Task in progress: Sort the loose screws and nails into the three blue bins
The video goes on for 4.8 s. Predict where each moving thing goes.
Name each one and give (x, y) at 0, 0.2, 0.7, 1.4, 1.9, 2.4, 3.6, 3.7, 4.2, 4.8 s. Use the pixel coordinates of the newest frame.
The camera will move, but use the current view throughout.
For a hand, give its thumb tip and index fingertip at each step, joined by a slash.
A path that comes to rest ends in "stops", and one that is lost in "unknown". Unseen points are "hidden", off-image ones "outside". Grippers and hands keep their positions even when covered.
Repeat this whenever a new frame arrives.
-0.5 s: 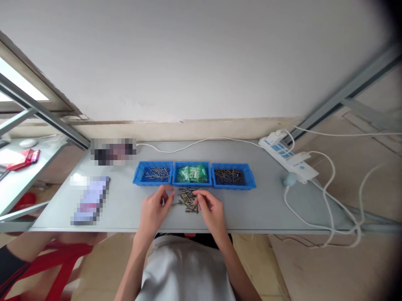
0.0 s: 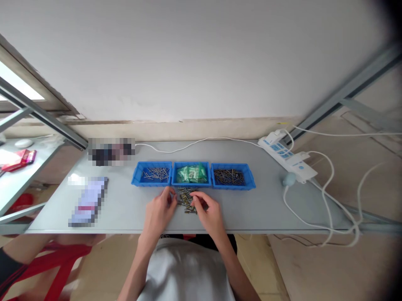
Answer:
silver screw: hidden hidden hidden hidden (188, 200) (189, 198) (166, 184) (160, 174) hidden hidden
left hand: (174, 196)/(174, 196) (179, 196)/(178, 199) (176, 196)/(176, 198) (181, 203)/(185, 204) (185, 201)/(186, 201) (185, 201)/(186, 200) (165, 186)/(164, 185) (158, 178)/(157, 176) (176, 195)/(179, 194) (180, 193)/(181, 195)

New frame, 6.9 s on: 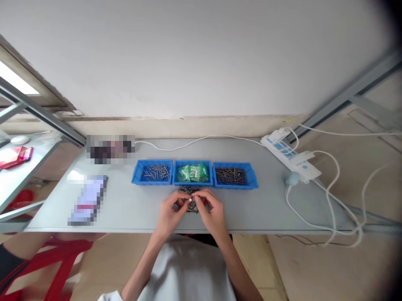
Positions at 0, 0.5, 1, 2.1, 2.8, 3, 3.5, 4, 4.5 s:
silver screw: (190, 199) (190, 197) (185, 191) hidden hidden hidden hidden hidden hidden
dark screw: hidden hidden hidden (185, 204) (190, 200) (189, 200) (214, 180) hidden hidden
left hand: (188, 199)/(190, 200) (188, 199)/(190, 199) (183, 195)/(184, 195) (181, 205)/(180, 208) (189, 201)/(191, 203) (189, 201)/(191, 203) (185, 196)/(187, 197) stops
right hand: (197, 197)/(192, 198) (196, 196)/(192, 198) (197, 196)/(193, 197) (189, 205)/(184, 204) (193, 202)/(188, 200) (193, 202)/(188, 199) (216, 183)/(213, 181) (210, 205)/(206, 202) (199, 210)/(196, 212)

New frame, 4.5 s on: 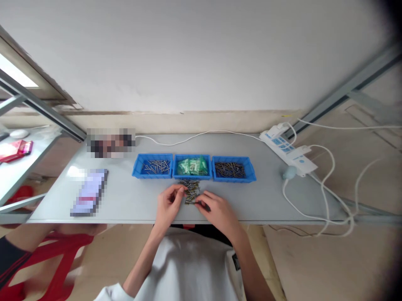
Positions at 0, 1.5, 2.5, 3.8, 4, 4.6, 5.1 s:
dark screw: (191, 202) (225, 172) hidden hidden hidden hidden hidden
dark screw: hidden hidden (194, 199) (192, 196) (210, 183) hidden hidden
left hand: (184, 188)/(187, 190) (187, 191)/(190, 188) (185, 190)/(188, 193) (190, 196)/(192, 197) (188, 193)/(190, 193) (183, 189)/(186, 190) (184, 189)/(186, 191)
right hand: (199, 202)/(196, 204) (228, 173)/(228, 174) (198, 199)/(198, 202) (196, 197)/(194, 196) (211, 183)/(210, 183) (195, 203)/(193, 204) (197, 200)/(196, 203)

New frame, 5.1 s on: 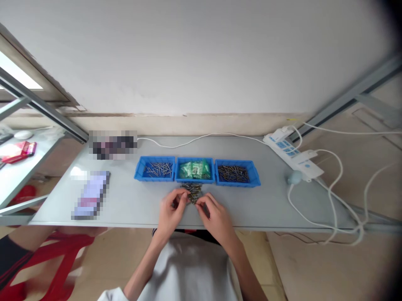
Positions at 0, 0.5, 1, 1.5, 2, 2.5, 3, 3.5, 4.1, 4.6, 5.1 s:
dark screw: hidden hidden hidden hidden hidden hidden hidden (199, 203) (194, 196) stops
left hand: (186, 193)/(188, 195) (194, 200)/(195, 200) (192, 199)/(194, 200) (191, 200)/(193, 200) (191, 201)/(193, 201) (193, 201)/(194, 198) (183, 191)/(186, 192) (185, 192)/(188, 193) (192, 198)/(193, 197) stops
right hand: (199, 204)/(198, 207) (200, 200)/(199, 202) (202, 201)/(198, 198) (202, 201)/(197, 200) (200, 203)/(196, 200) (199, 199)/(199, 199) (211, 196)/(207, 195) (205, 206)/(203, 208) (198, 202)/(195, 199) stops

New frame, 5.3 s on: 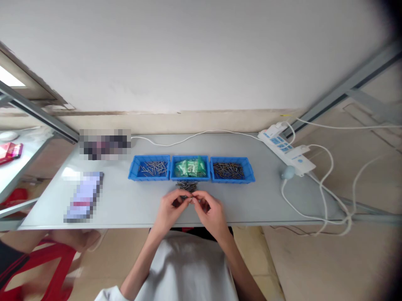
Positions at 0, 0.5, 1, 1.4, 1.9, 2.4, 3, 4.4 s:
dark screw: (192, 196) (191, 197) (191, 198) (228, 169) hidden hidden hidden hidden
dark screw: hidden hidden hidden hidden hidden (203, 191) (189, 194) (190, 197)
left hand: (189, 199)/(191, 198) (189, 199)/(190, 198) (188, 199)/(190, 199) (184, 193)/(187, 192) (182, 191)/(185, 191) (182, 191)/(186, 193) (187, 196)/(188, 196) (189, 199)/(191, 197)
right hand: (195, 200)/(193, 197) (194, 201)/(192, 197) (194, 202)/(192, 197) (230, 171)/(230, 167) (199, 193)/(200, 193) (206, 193)/(207, 196) (195, 198)/(191, 197) (196, 199)/(192, 198)

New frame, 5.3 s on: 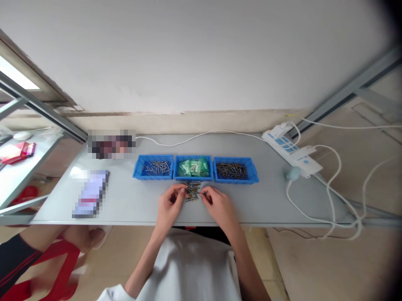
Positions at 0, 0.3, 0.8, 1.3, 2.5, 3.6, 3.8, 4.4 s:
left hand: (184, 189)/(187, 188) (192, 196)/(193, 192) (192, 196)/(193, 196) (190, 198)/(192, 197) (190, 199)/(192, 200) (184, 189)/(186, 190) (185, 189)/(186, 191) (190, 195)/(191, 195)
right hand: (203, 194)/(202, 197) (200, 195)/(198, 196) (199, 199)/(194, 199) (200, 199)/(195, 197) (198, 200)/(194, 197) (200, 196)/(197, 199) (201, 195)/(200, 198) (196, 196)/(195, 198)

